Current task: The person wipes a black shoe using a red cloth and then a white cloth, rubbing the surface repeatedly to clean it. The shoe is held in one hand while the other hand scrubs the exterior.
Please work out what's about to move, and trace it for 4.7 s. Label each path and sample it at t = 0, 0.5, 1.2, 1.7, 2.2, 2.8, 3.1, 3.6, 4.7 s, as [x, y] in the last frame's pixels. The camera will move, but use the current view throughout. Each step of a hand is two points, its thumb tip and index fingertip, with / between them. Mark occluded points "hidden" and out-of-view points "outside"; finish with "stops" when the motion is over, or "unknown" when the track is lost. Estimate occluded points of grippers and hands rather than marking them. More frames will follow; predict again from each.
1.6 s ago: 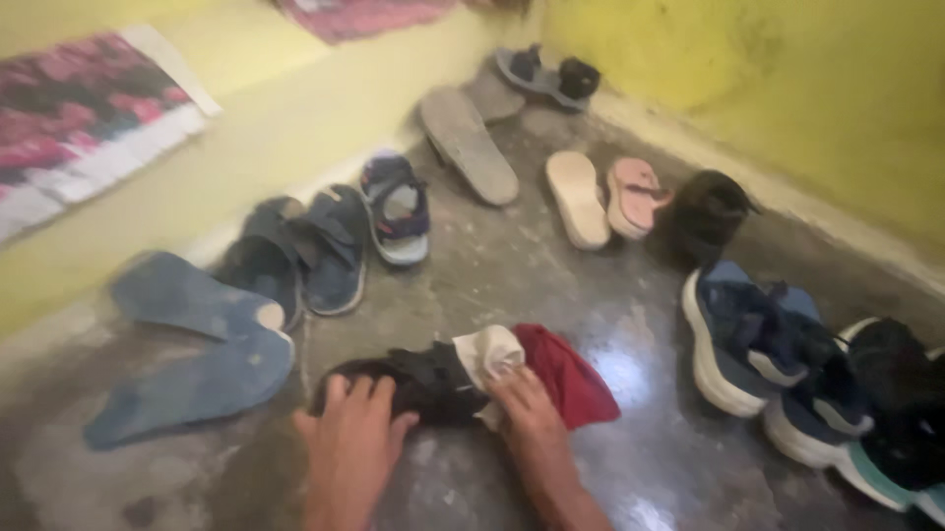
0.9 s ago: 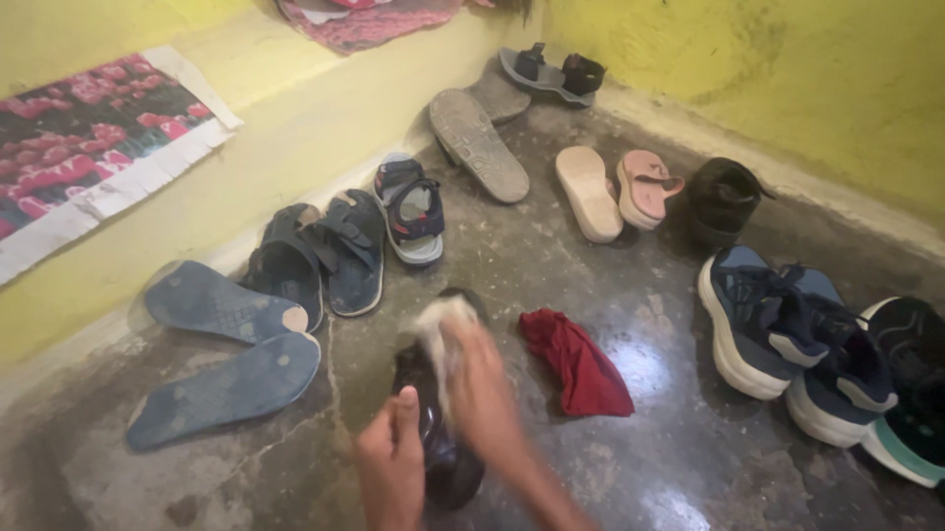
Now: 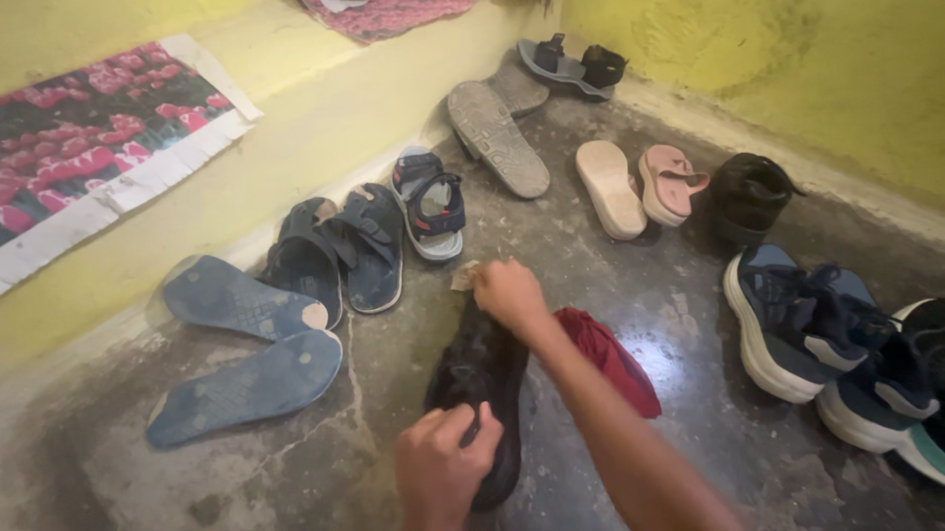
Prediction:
black leather shoe: [477, 386] [470, 379] [468, 362] [419, 358] [517, 354] [528, 411] [518, 380] [501, 350] [478, 349]
white cloth: [468, 277] [466, 345] [475, 325] [457, 312] [473, 292] [473, 302] [548, 329] [643, 358] [479, 354]
left hand: [486, 410]/[468, 436] [467, 408]/[467, 426] [494, 402]/[493, 407] [455, 376]/[463, 379] [477, 367]/[507, 347] [441, 361]/[517, 335] [430, 363]/[535, 343] [506, 378]/[510, 380] [483, 410]/[479, 400]
right hand: [483, 277]/[485, 278] [482, 374]/[472, 350] [497, 368]/[485, 342] [470, 349]/[457, 322] [496, 328]/[490, 320] [463, 326]/[491, 337] [551, 383]/[546, 367] [663, 362]/[673, 349] [504, 410]/[490, 372]

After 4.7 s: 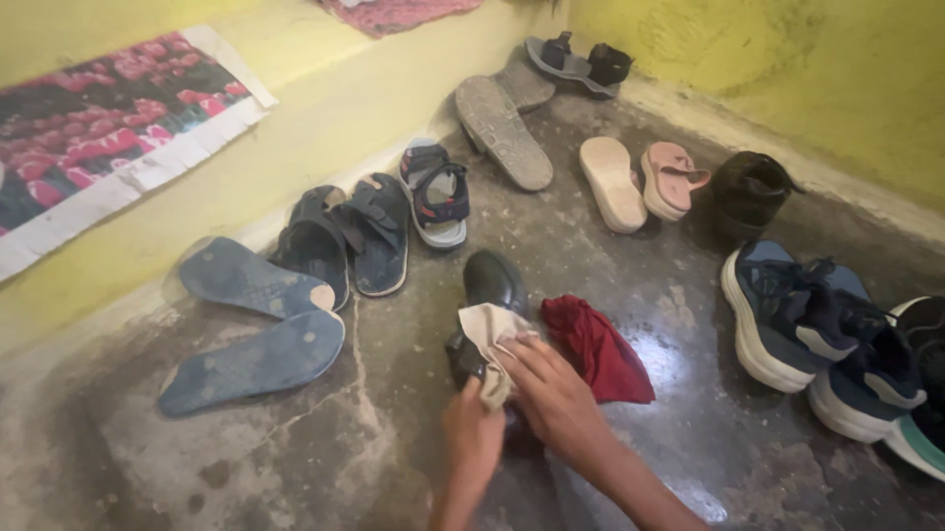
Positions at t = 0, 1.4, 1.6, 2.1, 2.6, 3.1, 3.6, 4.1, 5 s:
black leather shoe: [490, 336] [531, 375] [530, 365] [528, 396] [516, 378] [498, 380] [504, 372] [507, 385] [490, 374]
white cloth: [492, 341] [572, 350] [580, 327] [491, 333] [508, 280] [459, 253] [477, 365] [506, 329] [541, 339]
left hand: [494, 397]/[490, 388] [472, 369]/[456, 346] [461, 353]/[460, 352] [514, 371]/[498, 351] [487, 376]/[488, 368] [460, 369]/[492, 370] [467, 380]/[478, 375] [475, 371]/[489, 375] [444, 362]/[509, 353]
right hand: [516, 397]/[503, 359] [574, 375]/[587, 348] [576, 367]/[582, 372] [526, 364]/[501, 338] [526, 308]/[515, 292] [472, 269]/[459, 249] [511, 407]/[483, 379] [527, 362]/[514, 347] [537, 380]/[533, 352]

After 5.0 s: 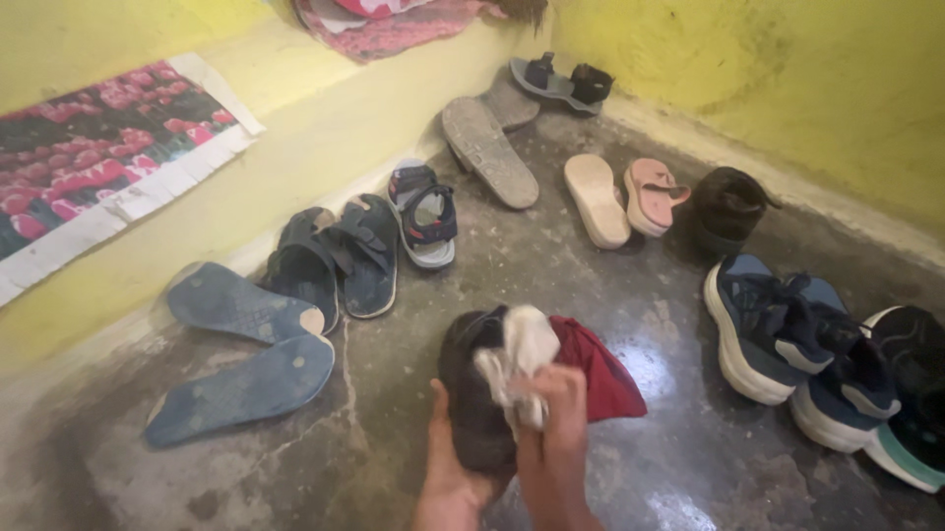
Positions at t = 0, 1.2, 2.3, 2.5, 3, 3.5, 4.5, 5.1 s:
black leather shoe: [475, 392] [466, 405] [457, 400] [460, 392] [461, 372] [455, 343] [448, 345] [443, 337]
white cloth: [518, 358] [436, 314] [479, 332] [505, 398] [471, 341] [468, 355] [477, 364] [480, 366]
left hand: [430, 382]/[493, 371] [413, 375]/[377, 367] [452, 398]/[422, 364] [467, 392]/[413, 377] [478, 426]/[466, 403] [471, 420]/[462, 398] [475, 421]/[460, 385] [429, 390]/[467, 370]
right hand: [516, 398]/[511, 371] [429, 317]/[420, 299] [492, 353]/[487, 326] [513, 424]/[513, 396] [480, 390]/[477, 359] [476, 407]/[460, 363] [473, 407]/[468, 372] [462, 431]/[463, 379]

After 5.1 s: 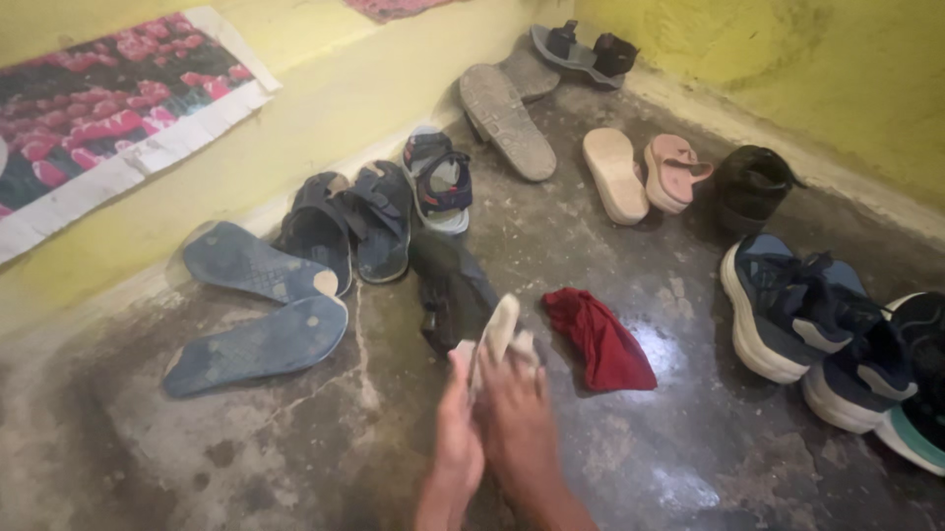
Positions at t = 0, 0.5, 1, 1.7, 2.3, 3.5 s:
black leather shoe: [461, 307] [446, 310] [450, 311] [443, 315] [454, 314] [465, 314]
white cloth: [499, 335] [473, 289] [482, 251] [479, 281] [496, 314] [501, 304]
left hand: [447, 357]/[483, 341] [457, 353]/[486, 341] [467, 366]/[478, 351] [460, 362]/[467, 333] [461, 359]/[484, 341] [473, 359]/[486, 345]
right hand: [480, 398]/[482, 348] [469, 330]/[464, 298] [460, 284]/[474, 248] [458, 322]/[469, 286] [469, 363]/[477, 320] [488, 317]/[495, 311]

